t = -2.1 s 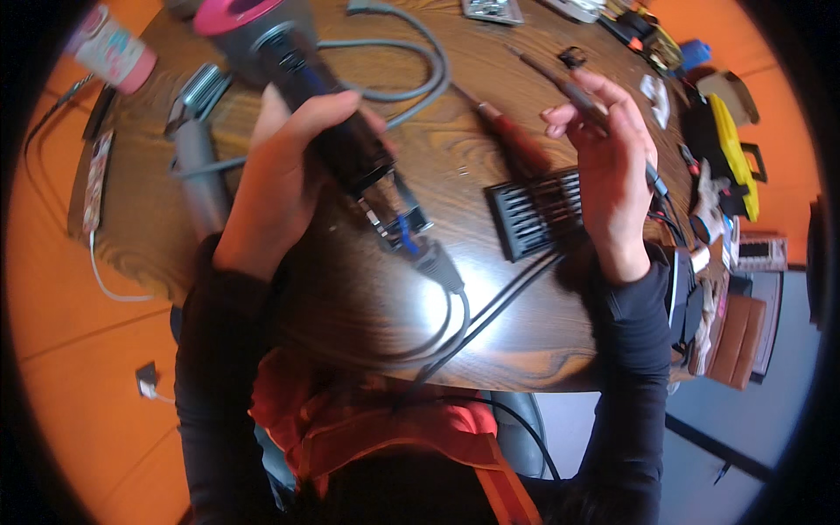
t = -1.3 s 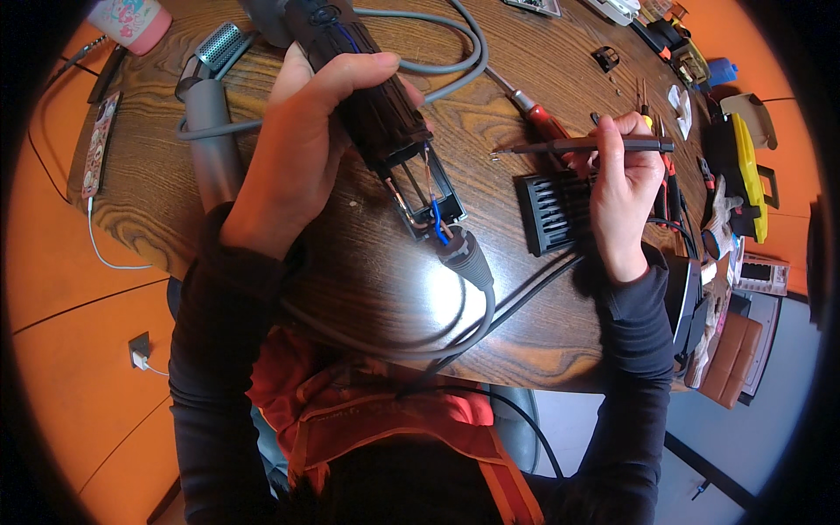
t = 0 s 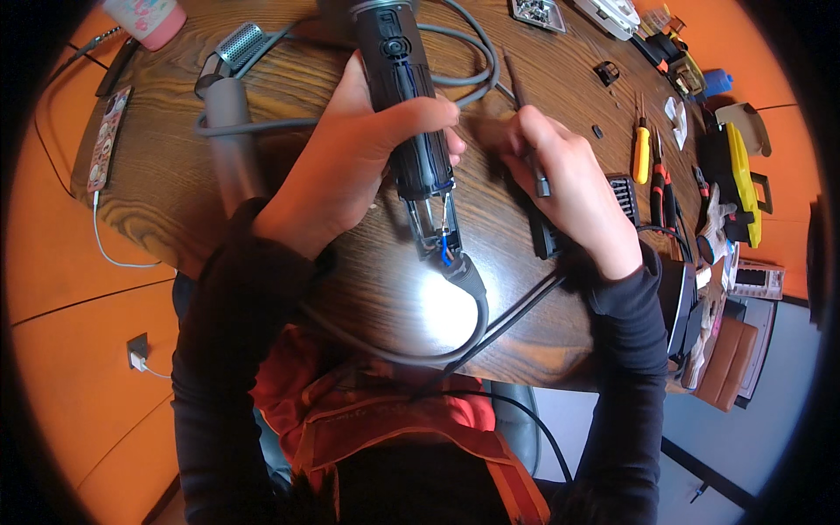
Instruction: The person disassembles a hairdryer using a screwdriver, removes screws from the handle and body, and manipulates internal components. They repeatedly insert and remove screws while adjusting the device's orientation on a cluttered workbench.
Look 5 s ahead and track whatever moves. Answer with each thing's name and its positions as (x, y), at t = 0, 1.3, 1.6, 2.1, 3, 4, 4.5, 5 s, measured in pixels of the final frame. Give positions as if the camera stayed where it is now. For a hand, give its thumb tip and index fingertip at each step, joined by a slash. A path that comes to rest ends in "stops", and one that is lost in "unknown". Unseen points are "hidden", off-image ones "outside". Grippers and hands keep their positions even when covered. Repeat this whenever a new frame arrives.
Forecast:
grey and pink hair dryer: (400, 81) (425, 92) (427, 92) (423, 93) (399, 89) (401, 93) (401, 93) (428, 104)
slim grey precision screwdriver: (526, 126) (558, 109) (557, 109) (557, 109) (530, 136) (491, 168) (488, 167) (586, 139)
tiny silver screw: hidden (482, 135) (479, 136) (479, 136) hidden hidden hidden (496, 153)
left hand: (449, 110)/(434, 76) (473, 143)/(454, 79) (478, 143)/(455, 83) (472, 139)/(452, 86) (437, 115)/(426, 88) (436, 117)/(437, 79) (436, 118)/(438, 78) (476, 151)/(458, 93)
right hand: (519, 153)/(527, 140) (494, 138)/(551, 126) (492, 141)/(553, 128) (490, 143)/(546, 127) (491, 175)/(526, 163) (481, 215)/(489, 192) (475, 211)/(487, 194) (513, 159)/(573, 152)

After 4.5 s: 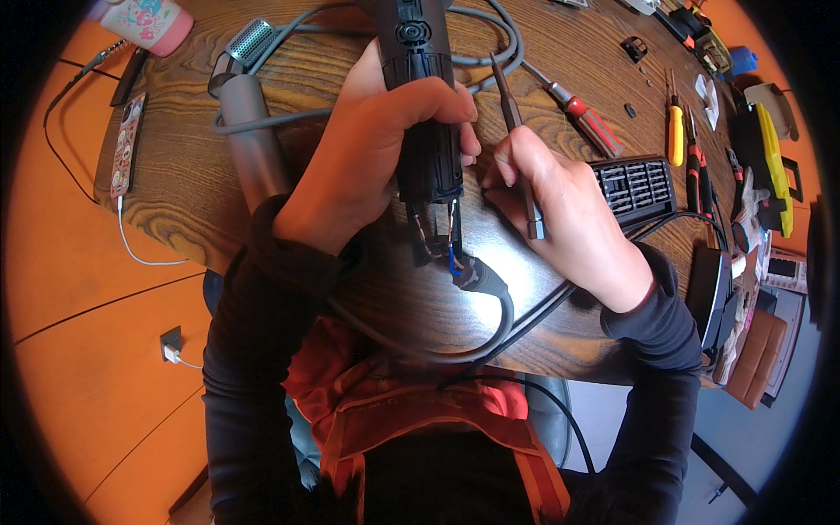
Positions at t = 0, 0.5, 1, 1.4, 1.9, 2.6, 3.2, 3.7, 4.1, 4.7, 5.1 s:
grey and pink hair dryer: (420, 76) (449, 87) (456, 93) (455, 96) (456, 95) (458, 96) (458, 97) (459, 98) (458, 97) (445, 88) (439, 82)
slim grey precision screwdriver: (518, 150) (619, 119) (615, 121) (611, 113) (612, 117) (605, 116) (605, 115) (601, 107) (608, 102) (653, 99) (688, 129)
tiny silver screw: hidden (523, 137) (512, 150) (510, 147) (512, 145) (510, 145) (511, 145) (510, 144) (517, 145) (515, 133) (509, 125)
left hand: (458, 100)/(458, 58) (503, 134)/(481, 74) (501, 148)/(481, 70) (503, 151)/(480, 70) (506, 154)/(484, 75) (503, 147)/(486, 81) (506, 141)/(489, 84) (509, 150)/(490, 81) (508, 141)/(491, 96) (497, 135)/(482, 71) (491, 122)/(473, 64)
right hand: (507, 196)/(518, 179) (544, 141)/(606, 134) (534, 152)/(597, 160) (531, 149)/(589, 153) (529, 146)/(590, 155) (526, 147)/(581, 153) (526, 150)/(582, 154) (526, 144)/(583, 145) (532, 145)/(590, 134) (735, 151)/(648, 54) (712, 124)/(704, 105)

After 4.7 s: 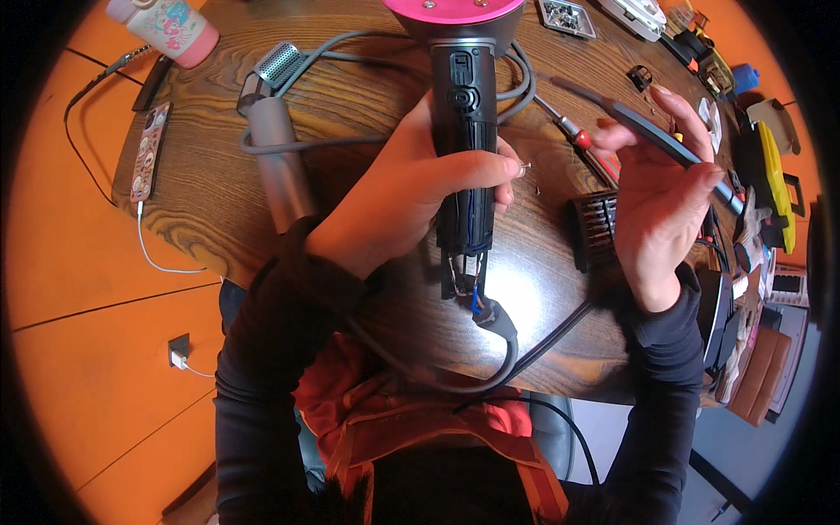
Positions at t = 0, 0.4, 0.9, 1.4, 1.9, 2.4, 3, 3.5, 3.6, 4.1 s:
grey and pink hair dryer: (465, 125) (459, 118) (459, 117) (459, 119) (460, 119) (437, 113) stops
slim grey precision screwdriver: (652, 134) (684, 161) (642, 162) (642, 161) (651, 156) (638, 160) (603, 171) (596, 172) (597, 172) (616, 169)
tiny silver screw: (526, 167) (521, 158) (523, 160) (521, 163) (534, 159) (498, 195) stops
left hand: (511, 170)/(498, 107) (505, 159)/(490, 100) (508, 162)/(491, 102) (511, 162)/(486, 113) (509, 160)/(495, 100) (487, 124)/(469, 105) (488, 130)/(466, 108) (489, 130)/(469, 109) unknown
right hand: (727, 179)/(649, 90) (706, 155)/(700, 137) (659, 152)/(654, 144) (642, 162)/(649, 143) (662, 153)/(661, 132) (621, 153)/(634, 138) (576, 161)/(593, 163) (566, 163)/(584, 167) (568, 162)/(586, 167) (580, 160)/(585, 159)

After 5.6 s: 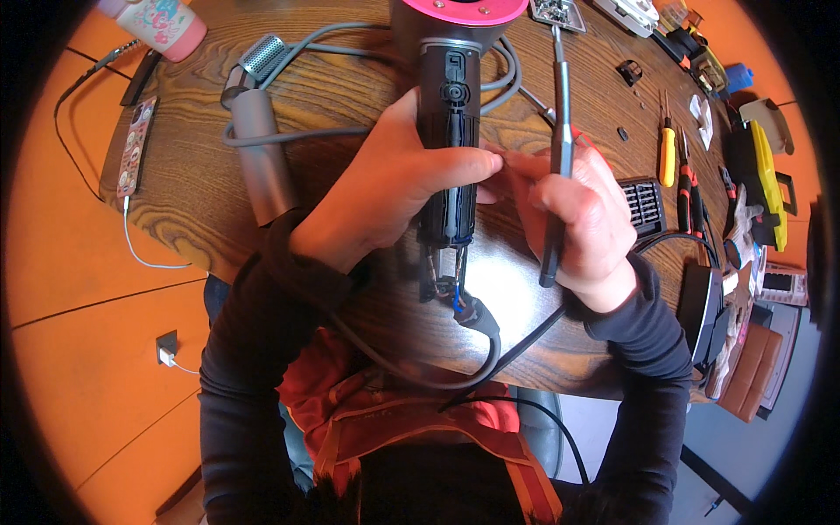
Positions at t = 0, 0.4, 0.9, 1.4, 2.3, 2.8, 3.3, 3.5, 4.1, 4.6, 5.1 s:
grey and pink hair dryer: (450, 118) (437, 110) (468, 137) (472, 140) (476, 148) (473, 144) (431, 114) (417, 105) (425, 109) (464, 132) (459, 127)
slim grey precision screwdriver: (560, 160) (564, 165) (613, 152) (615, 156) (611, 156) (598, 143) (624, 139) (593, 157) (519, 188) (597, 154) (582, 151)
tiny silver screw: hidden hidden (502, 178) (500, 179) (502, 201) (505, 194) (508, 210) (508, 210) (491, 218) (523, 165) (505, 166)
left hand: (494, 157)/(480, 110) (483, 148)/(466, 107) (505, 191)/(491, 134) (504, 199)/(490, 129) (504, 209)/(494, 149) (505, 202)/(493, 142) (476, 149)/(458, 118) (463, 128)/(444, 108) (473, 136)/(452, 109) (505, 182)/(494, 126) (500, 172)/(491, 123)
right hand: (516, 184)/(529, 176) (523, 194)/(526, 166) (627, 146)/(593, 131) (624, 152)/(589, 138) (626, 148)/(584, 142) (624, 129)/(580, 132) (632, 135)/(602, 113) (566, 159)/(562, 145) (507, 227)/(524, 216) (532, 167)/(587, 148) (518, 163)/(573, 149)

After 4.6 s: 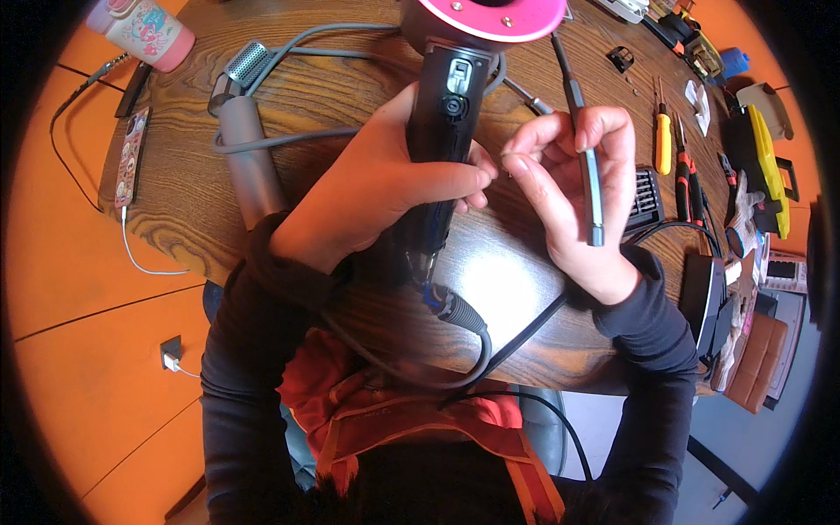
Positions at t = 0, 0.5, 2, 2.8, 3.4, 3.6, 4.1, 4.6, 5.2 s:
grey and pink hair dryer: (444, 126) (439, 122) (411, 102) (416, 106) (430, 118) (433, 119) (436, 117) (427, 110) (423, 108)
slim grey precision screwdriver: (583, 142) (567, 140) (606, 164) (591, 164) (590, 170) (592, 170) (599, 168) (597, 206) (595, 241)
tiny silver screw: (501, 156) (484, 158) (467, 133) (473, 142) (478, 158) (480, 160) (486, 155) (467, 199) (467, 207)
left hand: (486, 175)/(476, 119) (481, 165)/(473, 116) (451, 130)/(452, 94) (459, 142)/(462, 92) (471, 154)/(473, 133) (472, 156)/(474, 143) (476, 150)/(474, 136) (475, 105)/(475, 130) (472, 98)/(469, 107)
right hand: (516, 158)/(572, 136) (502, 155)/(557, 137) (600, 172)/(590, 126) (599, 162)/(584, 138) (559, 168)/(524, 150) (559, 165)/(528, 153) (572, 162)/(541, 149) (548, 204)/(526, 195) (506, 237)/(501, 214)

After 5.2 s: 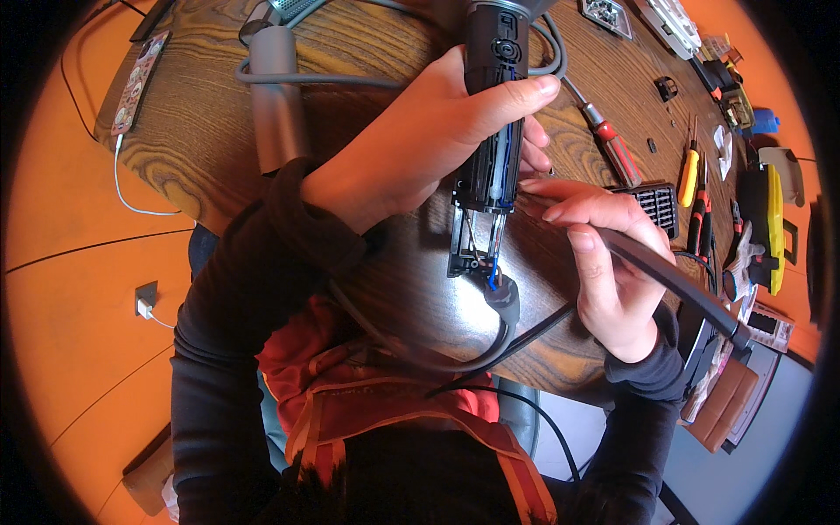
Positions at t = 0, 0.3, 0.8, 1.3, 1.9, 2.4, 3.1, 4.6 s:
grey and pink hair dryer: (496, 81) (495, 81) (483, 90) (482, 103) (494, 116) (501, 129) (501, 130) (502, 106)
slim grey precision screwdriver: (643, 257) (648, 262) (668, 286) (630, 316) (620, 304) (650, 303) (607, 272) (635, 251)
tiny silver screw: (520, 194) (539, 217) (563, 247) (579, 269) (575, 269) (580, 241) (528, 214) hidden
left hand: (557, 86)/(538, 94) (554, 82)/(535, 93) (531, 71)/(512, 104) (522, 69)/(507, 103) (539, 89)/(519, 118) (563, 71)/(536, 94) (595, 67)/(567, 107) (567, 89)/(540, 116)
right hand: (557, 234)/(558, 210) (564, 223)/(564, 197) (644, 258)/(637, 236) (600, 282)/(629, 305) (585, 282)/(620, 297) (582, 248)/(643, 276) (528, 234)/(591, 253) (611, 253)/(643, 204)

